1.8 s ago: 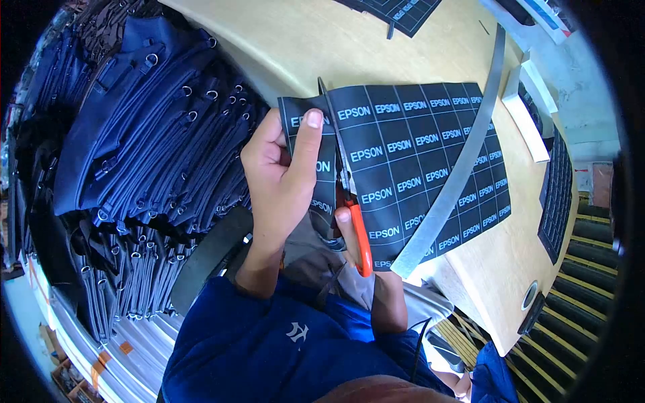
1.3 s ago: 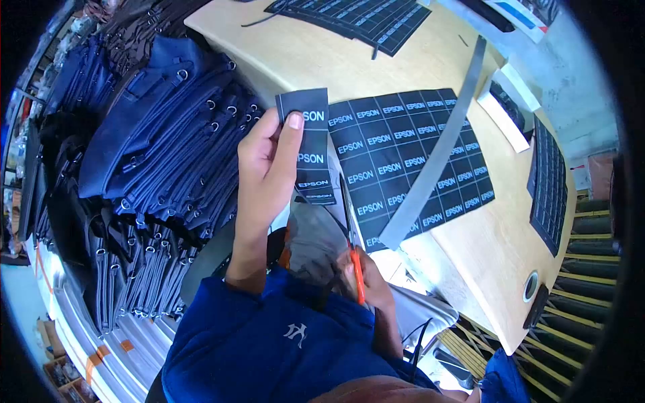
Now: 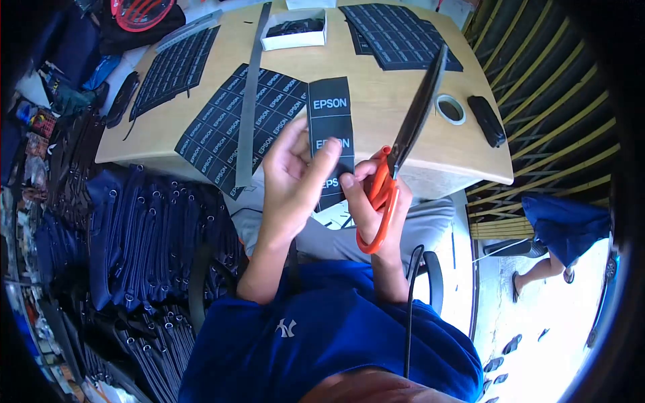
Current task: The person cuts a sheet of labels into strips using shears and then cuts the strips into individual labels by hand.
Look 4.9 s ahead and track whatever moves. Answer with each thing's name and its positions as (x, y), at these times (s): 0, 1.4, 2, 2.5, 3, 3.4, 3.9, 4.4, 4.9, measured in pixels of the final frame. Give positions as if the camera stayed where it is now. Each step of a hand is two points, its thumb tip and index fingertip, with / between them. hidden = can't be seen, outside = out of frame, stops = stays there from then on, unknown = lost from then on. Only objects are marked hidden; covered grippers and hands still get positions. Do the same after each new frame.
orange-handled shears: (391, 166) (348, 229) (347, 228) (345, 228) (345, 227) (345, 225) (366, 202) (384, 200) (348, 189)
black EPSON label strip: (331, 141) (302, 170) (301, 169) (304, 169) (304, 170) (306, 168) (299, 146) (298, 152) (276, 157)
left hand: (331, 133)/(329, 118) (306, 141)/(303, 158) (307, 137)/(307, 149) (309, 137)/(310, 142) (308, 135)/(310, 146) (306, 134)/(305, 155) (292, 130)/(300, 158) (282, 138)/(308, 138) (251, 124)/(275, 119)
right hand: (341, 177)/(352, 173) (335, 259)/(330, 234) (333, 250)/(330, 237) (328, 248)/(334, 248) (325, 241)/(333, 251) (328, 235)/(337, 253) (364, 226)/(339, 227) (335, 227)/(347, 199) (313, 209)/(324, 199)

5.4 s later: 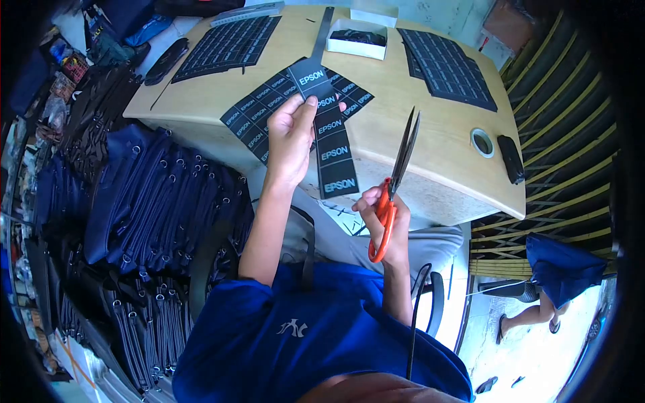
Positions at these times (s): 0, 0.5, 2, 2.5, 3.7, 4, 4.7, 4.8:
orange-handled shears: (391, 189) (398, 211) (404, 215) (374, 217) (301, 105) (305, 99) (309, 91) (308, 91)
black EPSON label sheet: (270, 106) (270, 106) (270, 106) (270, 106) (258, 117) (255, 123) (244, 134) (244, 134)
black EPSON label strip: (329, 127) (266, 78) (299, 49) stops
long steel ruler: (319, 48) (319, 48) (319, 48) (319, 48) (305, 72) (309, 69) stops
left hand: (315, 97)/(329, 92) (267, 52)/(269, 53) (307, 32)/(310, 24) (242, 148)/(232, 147) (282, 158)/(281, 153) (284, 162)/(284, 154) (269, 179)/(269, 171) (268, 180)/(268, 172)
right hand: (360, 202)/(366, 195) (368, 232)/(376, 214) (381, 232)/(387, 217) (355, 241)/(367, 224) (308, 127)/(322, 110) (316, 119)/(327, 106) (314, 111)/(328, 100) (312, 110)/(328, 100)

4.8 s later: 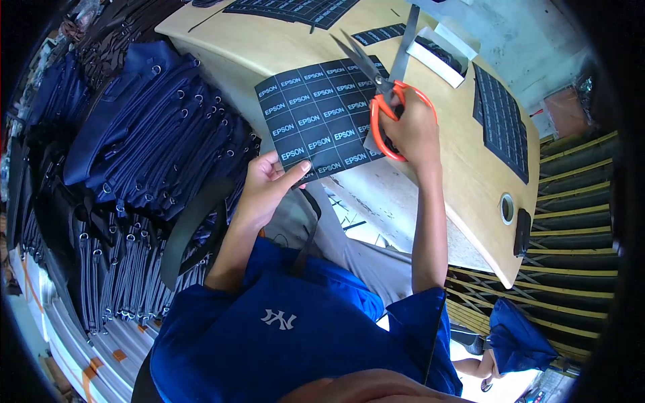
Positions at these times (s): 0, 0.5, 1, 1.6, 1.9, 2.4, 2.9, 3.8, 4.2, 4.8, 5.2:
orange-handled shears: (384, 88) (369, 237) (347, 252) (337, 228) (336, 225) (333, 222) (332, 220) (332, 223) (332, 223) (332, 225) (325, 223)
long steel ruler: (399, 66) (390, 91) stops
left hand: (307, 164)/(307, 154) (302, 174)/(302, 168) (305, 179)/(296, 181) (305, 180)/(294, 184) (305, 179)/(298, 179) (305, 180)/(297, 180) (304, 181)/(296, 182) (304, 179)/(297, 179) (303, 179)/(297, 176) (297, 158)/(301, 159) (297, 154)/(297, 162)
right hand: (379, 109)/(399, 106) (344, 271)/(356, 249) (343, 288)/(338, 267) (343, 261)/(347, 268) (342, 257)/(346, 266) (339, 249)/(344, 261) (341, 249)/(345, 261) (329, 234)/(324, 251) (329, 235)/(329, 256) (324, 244)/(326, 256) (322, 244)/(321, 254)

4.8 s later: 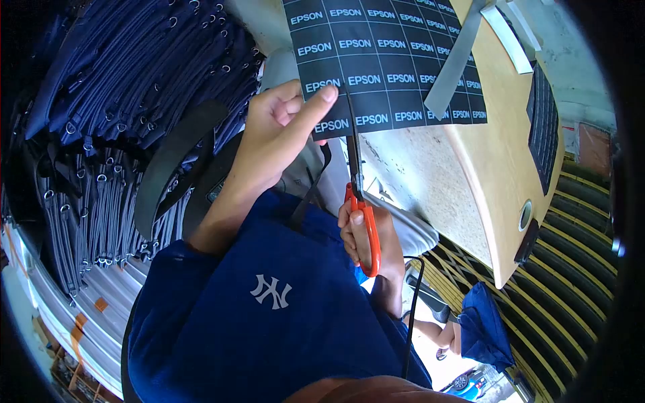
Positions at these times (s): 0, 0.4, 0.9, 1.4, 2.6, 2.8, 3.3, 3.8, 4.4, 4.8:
orange-handled shears: (357, 189) (351, 187) (357, 185) (353, 167) (354, 160) (353, 158) (351, 152) (349, 144) stops
black EPSON label sheet: (393, 58) (390, 59) (387, 58) (386, 59) (385, 58) (385, 56) (383, 51) stops
left hand: (335, 95)/(338, 96) (335, 89)/(332, 99) (332, 88)/(329, 98) (335, 92)/(333, 95) (330, 89)/(332, 94) (319, 56)/(328, 73) (324, 45)/(328, 62) (322, 46)/(328, 62) (320, 45)/(324, 66) (315, 30)/(321, 49)
right hand: (345, 214)/(343, 225) (348, 221)/(336, 222) (359, 233)/(348, 234) (360, 204)/(343, 214) (348, 174)/(341, 200) (349, 174)/(341, 200) (349, 182)/(335, 195) (348, 174)/(336, 190) (342, 159)/(333, 187) (341, 160)/(337, 188)

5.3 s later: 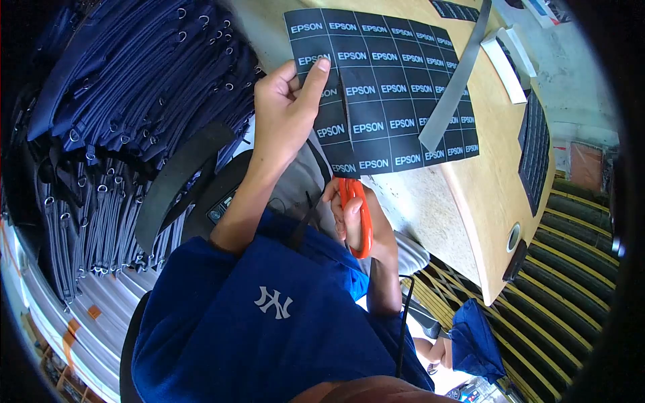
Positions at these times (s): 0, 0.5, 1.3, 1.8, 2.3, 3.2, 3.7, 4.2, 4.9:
orange-handled shears: (351, 181) (355, 174) (357, 170) (357, 169) (360, 174) (350, 183) (351, 165) (347, 143) (347, 141)
black EPSON label sheet: (388, 91) (387, 90) (388, 89) (388, 89) (387, 90) (391, 78) (397, 77) (394, 89) (397, 87)
left hand: (326, 63)/(328, 83) (325, 64)/(328, 84) (325, 63)/(323, 90) (323, 62)/(327, 84) (323, 61)/(325, 82) (315, 50)/(309, 79) (316, 53)/(314, 79) (315, 56)/(307, 87) (311, 57)/(299, 91)
right hand: (349, 195)/(330, 208) (348, 182)/(336, 205) (354, 191)/(337, 202) (359, 187)/(340, 198) (354, 169)/(341, 210) (346, 218)/(342, 219) (355, 196)/(342, 209) (345, 167)/(330, 176) (338, 154)/(328, 167)

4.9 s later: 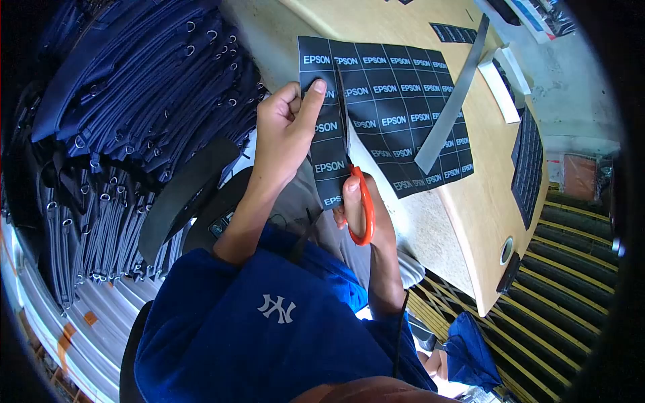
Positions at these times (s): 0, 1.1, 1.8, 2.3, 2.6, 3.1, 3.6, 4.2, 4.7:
orange-handled shears: (351, 164) (347, 159) (348, 159) (339, 140) (338, 139) (338, 136) (340, 137) (337, 148) (334, 130)
black EPSON label strip: hidden hidden hidden (315, 114) (315, 114) (315, 113) (316, 118) (315, 131) (316, 137)
left hand: (321, 84)/(308, 117) (316, 83)/(324, 100) (318, 60)/(326, 70) (319, 64)/(326, 71) (317, 62)/(323, 78) (316, 61)/(323, 73) (313, 62)/(320, 76) (307, 62)/(314, 77) (310, 66)/(315, 81)
right hand: (343, 178)/(331, 187) (354, 174)/(347, 209) (346, 178)/(336, 192) (355, 166)/(331, 177) (350, 158)/(330, 172) (351, 149)/(335, 177) (347, 147)/(334, 178) (333, 172)/(328, 179) (327, 139)/(324, 153)

